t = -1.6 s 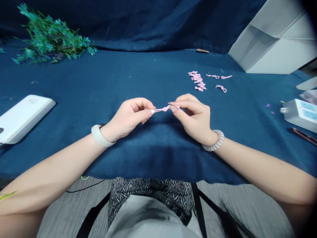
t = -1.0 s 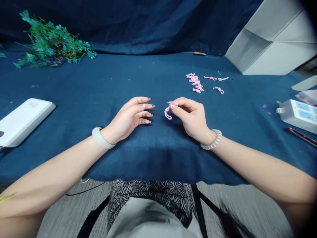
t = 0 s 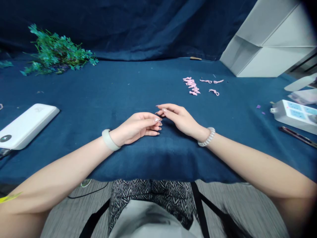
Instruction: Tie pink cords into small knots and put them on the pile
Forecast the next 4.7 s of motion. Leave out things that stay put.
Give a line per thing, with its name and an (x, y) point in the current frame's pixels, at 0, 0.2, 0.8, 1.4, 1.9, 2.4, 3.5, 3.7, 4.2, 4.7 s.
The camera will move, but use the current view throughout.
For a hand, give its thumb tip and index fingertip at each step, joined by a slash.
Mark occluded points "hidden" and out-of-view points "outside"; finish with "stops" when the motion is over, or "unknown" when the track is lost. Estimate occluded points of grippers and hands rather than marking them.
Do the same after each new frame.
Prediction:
pink knotted cord loop: (160, 118) (155, 121) (155, 118) (195, 81) (221, 81) hidden hidden hidden hidden hidden
small pink cord knot: (214, 92) (214, 92) (214, 92) (214, 92) (214, 92) (220, 90) hidden hidden hidden (225, 91)
left hand: (160, 119)/(160, 121) (157, 114)/(155, 119) (155, 114)/(158, 117) (148, 106)/(156, 105) (145, 103)/(155, 108) (144, 100)/(156, 110) (147, 105)/(155, 113) stops
right hand: (161, 111)/(156, 108) (157, 124)/(152, 120) (157, 120)/(160, 120) (194, 82)/(197, 83) (228, 76)/(237, 71) (218, 82)/(219, 83) (197, 90)/(196, 90) (198, 85)/(199, 87) (196, 92)/(196, 92) (201, 87)/(202, 86)

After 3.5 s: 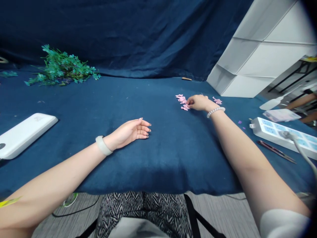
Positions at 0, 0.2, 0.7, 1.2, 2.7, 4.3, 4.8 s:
long pink cord: outside outside outside outside outside hidden (117, 89)
left hand: (143, 118)/(150, 125) (143, 118)/(150, 125) (143, 119)/(150, 126) (144, 118)/(150, 126) outside/(2, 87) unknown

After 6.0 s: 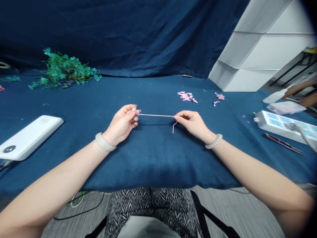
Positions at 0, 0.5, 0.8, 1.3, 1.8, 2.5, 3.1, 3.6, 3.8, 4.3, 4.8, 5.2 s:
long pink cord: (158, 116) (155, 111) (154, 107) (158, 105) (179, 118) (183, 117) (178, 124) (170, 127) (170, 128) (168, 131) (166, 132) (163, 122)
left hand: (138, 110)/(135, 107) (123, 105)/(122, 104) (115, 101)/(116, 101) (118, 105)/(121, 101) (146, 119)/(148, 118) (161, 124)/(162, 128) (154, 117)/(148, 119) (148, 118)/(144, 114) (145, 118)/(146, 116) (146, 120)/(148, 117) (142, 117)/(150, 120) (134, 113)/(149, 119)
right hand: (173, 117)/(174, 120) (182, 113)/(188, 119) (186, 112)/(188, 116) (191, 105)/(194, 110) (193, 103)/(193, 108) (194, 102)/(192, 108) (203, 99)/(205, 105) (194, 99)/(195, 109) (188, 107)/(187, 108) (185, 110)/(182, 104) (182, 113)/(183, 114) (181, 113)/(183, 114)

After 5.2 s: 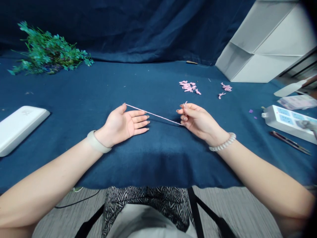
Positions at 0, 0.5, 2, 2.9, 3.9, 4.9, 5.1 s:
long pink cord: (160, 117) (159, 122) (156, 116) (163, 109) (157, 140) (154, 143) (153, 144)
left hand: (128, 105)/(145, 112) (130, 103)/(137, 103) (129, 96)/(131, 99) (118, 94)/(119, 97) (141, 109)/(143, 107) (156, 122)/(157, 124) (157, 123)/(156, 127)
right hand: (181, 107)/(183, 108) (179, 110)/(180, 110) (178, 110)/(180, 111) (205, 93)/(212, 98) (183, 108)/(183, 107) (156, 121)/(160, 123) (155, 122)/(160, 123)

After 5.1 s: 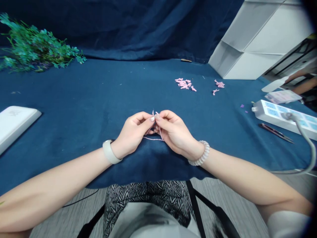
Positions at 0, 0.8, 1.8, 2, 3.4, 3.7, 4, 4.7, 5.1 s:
long pink cord: (154, 139) (153, 139) (149, 138) (150, 139) (172, 104) (174, 103) (172, 104) (169, 124) (167, 122)
left hand: (157, 119)/(156, 123) (157, 121)/(152, 126) (158, 121)/(155, 128) (159, 123)/(155, 130) (155, 119)/(158, 123) (154, 119)/(154, 126) (152, 120)/(150, 127) (159, 148)/(159, 150) (163, 155)/(169, 157)
right hand: (155, 117)/(160, 119) (152, 122)/(150, 112) (154, 125)/(151, 121) (154, 125)/(154, 123) (189, 82)/(189, 89) (193, 82)/(190, 89) (192, 83)/(191, 88) (172, 97)/(173, 102) (167, 100)/(167, 106)

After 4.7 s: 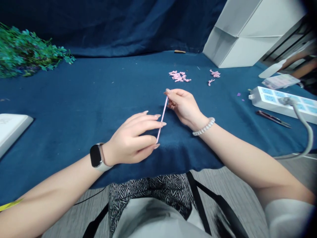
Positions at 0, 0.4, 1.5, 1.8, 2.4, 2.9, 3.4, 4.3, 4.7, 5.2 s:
long pink cord: (162, 119) (160, 117) (148, 121) (146, 122) (146, 126) (146, 129) (145, 127) stops
left hand: (154, 144)/(154, 146) (159, 150)/(164, 152) (149, 118)/(143, 103) (148, 117)/(142, 104) (149, 120)/(151, 112) (150, 123)/(150, 123) (151, 119)/(147, 123) (150, 125)/(148, 124) (150, 125)/(148, 124) (151, 122)/(147, 123)
right hand: (164, 91)/(166, 96) (159, 94)/(160, 100) (153, 110)/(155, 112) (149, 116)/(153, 117) (148, 121)/(148, 123) (146, 131)/(150, 131) (144, 130)/(147, 128) (144, 126)/(147, 128) stops

